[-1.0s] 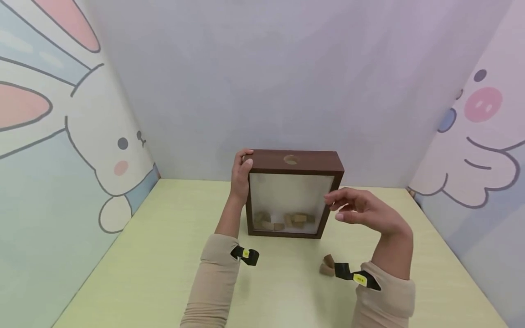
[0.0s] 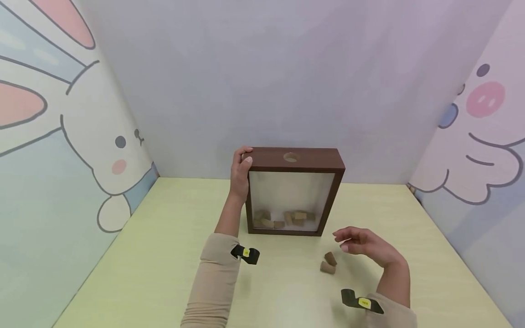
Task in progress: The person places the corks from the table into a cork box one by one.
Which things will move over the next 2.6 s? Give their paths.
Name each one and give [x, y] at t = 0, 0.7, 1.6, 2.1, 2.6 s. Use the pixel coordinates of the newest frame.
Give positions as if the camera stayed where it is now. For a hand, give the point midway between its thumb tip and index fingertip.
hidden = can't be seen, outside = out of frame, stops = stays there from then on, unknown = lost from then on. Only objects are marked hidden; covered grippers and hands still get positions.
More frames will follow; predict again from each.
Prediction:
small brown cork: [331, 259] [331, 259] [331, 258] [336, 251] [331, 229]
right hand: [342, 245] [335, 258] [335, 262] [338, 253] [332, 232]

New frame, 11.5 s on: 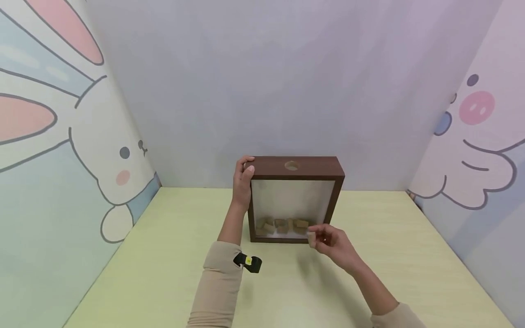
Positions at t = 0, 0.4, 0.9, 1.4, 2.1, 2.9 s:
small brown cork: [313, 239] [316, 233] [319, 217] [320, 190] [311, 162] [293, 156]
right hand: [313, 241] [317, 236] [321, 219] [323, 192] [314, 161] [293, 153]

